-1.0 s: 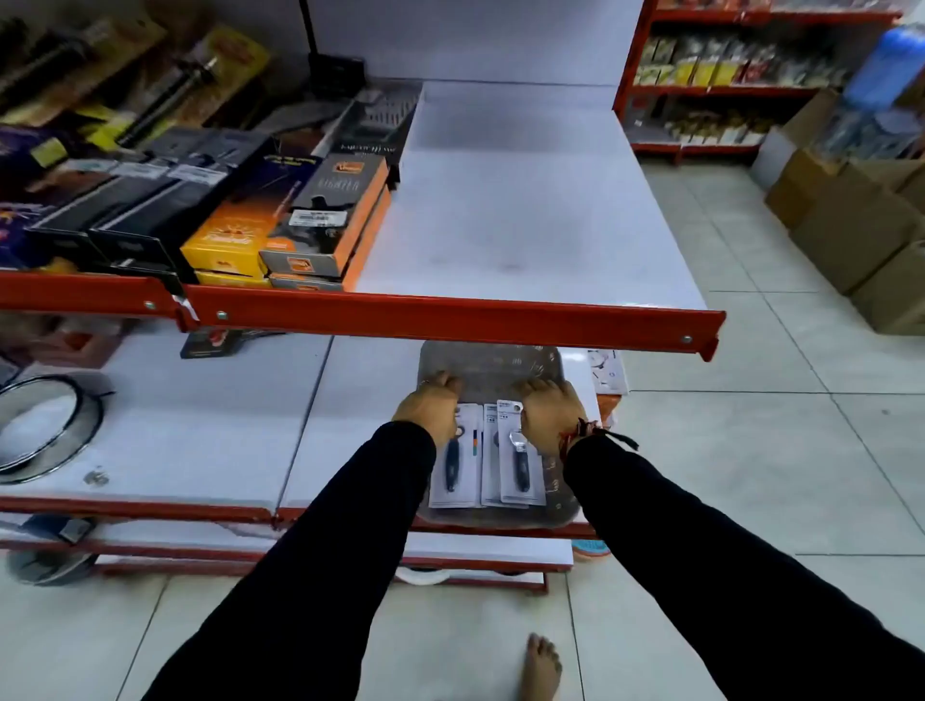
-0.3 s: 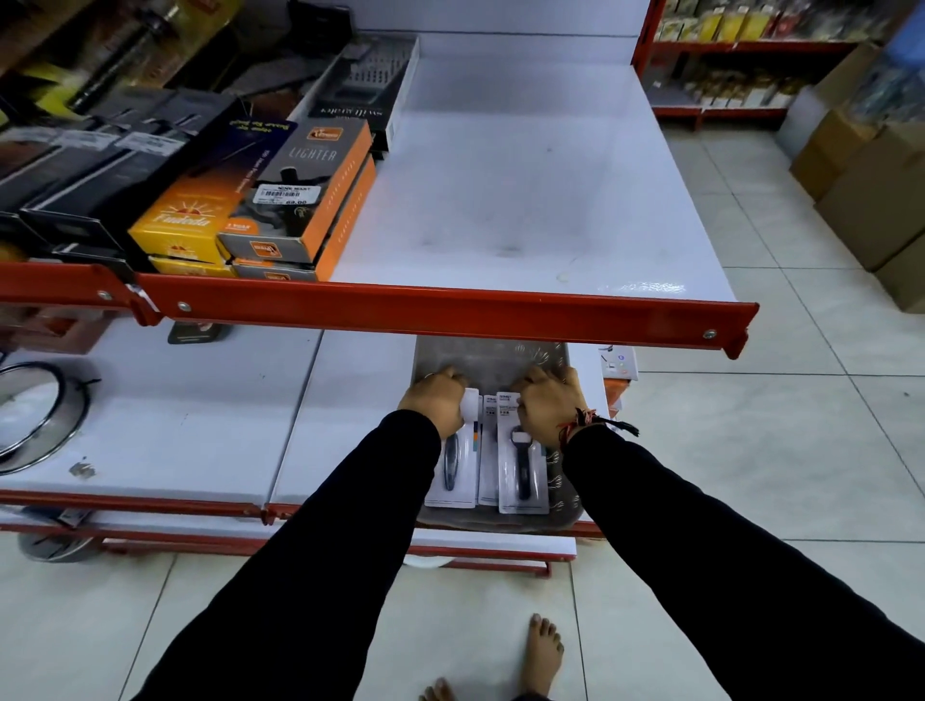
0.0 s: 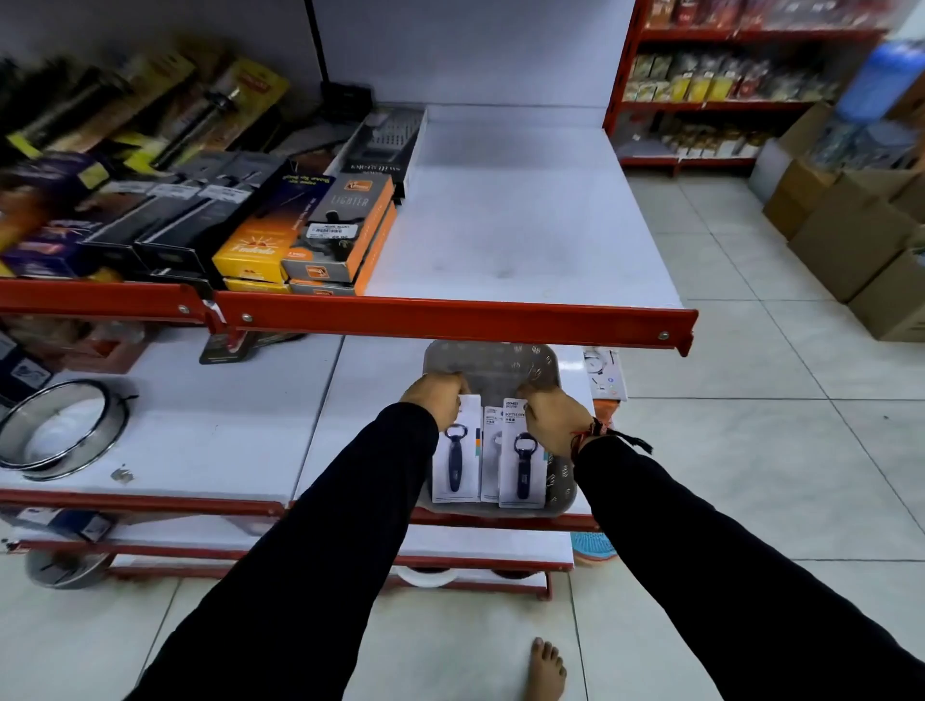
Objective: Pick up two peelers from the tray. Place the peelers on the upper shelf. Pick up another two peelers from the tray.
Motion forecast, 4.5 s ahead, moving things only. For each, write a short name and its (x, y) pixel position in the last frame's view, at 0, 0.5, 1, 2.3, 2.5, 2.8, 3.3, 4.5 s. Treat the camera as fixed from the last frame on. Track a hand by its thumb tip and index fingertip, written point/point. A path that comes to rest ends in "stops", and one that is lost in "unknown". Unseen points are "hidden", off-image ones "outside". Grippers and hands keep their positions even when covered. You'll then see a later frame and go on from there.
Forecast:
dark blue peeler on card: (457, 451) (433, 439) (416, 236) (427, 272) (425, 271) stops
black peeler on card: (523, 455) (524, 447) (545, 241) (488, 269) stops
white peeler on card: (491, 455) (491, 455) (491, 455) (491, 455) (491, 455) (491, 455) (491, 455) (466, 448)
white peeler on card: hidden (502, 464) (502, 464) (502, 464) (502, 464) (502, 464) (502, 464) (513, 449)
left hand: (449, 394)/(459, 393) (417, 355)/(439, 348) (392, 115)/(417, 107) (442, 210)/(447, 192) (454, 227)/(463, 196) (446, 320)/(460, 286) (456, 422)/(459, 399) (453, 401)/(464, 395)
right hand: (536, 411)/(517, 397) (545, 373)/(524, 355) (578, 128)/(552, 121) (494, 212)/(494, 196) (498, 228)/(495, 211) (505, 332)/(498, 315) (510, 428)/(507, 415) (523, 398)/(510, 393)

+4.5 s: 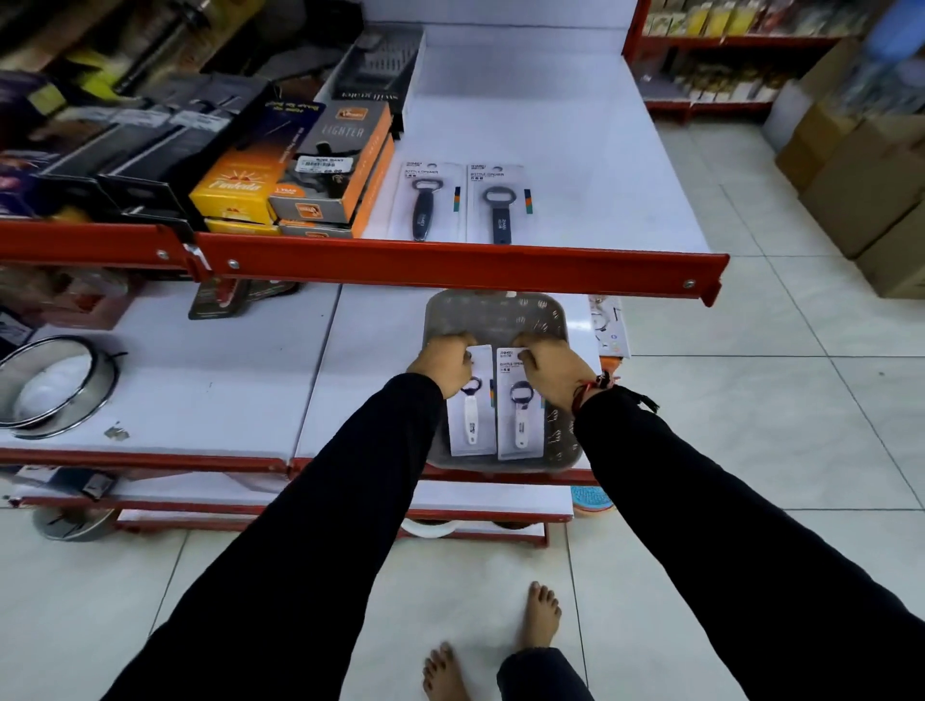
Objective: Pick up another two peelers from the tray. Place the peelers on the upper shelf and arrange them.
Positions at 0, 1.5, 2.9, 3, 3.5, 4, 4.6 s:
white peeler on card: (471, 403) (595, 165) (576, 203) (576, 203) (576, 203) (601, 198) (583, 198)
white peeler on card: (520, 405) (666, 182) hidden hidden hidden (652, 213) (629, 212)
left hand: (458, 355)/(469, 350) (572, 81)/(580, 76) (427, 207)/(441, 181) (432, 212)/(442, 182) (480, 187)/(477, 152) (604, 231)/(583, 189) (587, 231)/(570, 186)
right hand: (531, 352)/(517, 347) (692, 94)/(664, 87) (528, 224)/(514, 192) (534, 221)/(522, 179) (550, 191)/(540, 152) (661, 229)/(637, 187) (646, 228)/(615, 184)

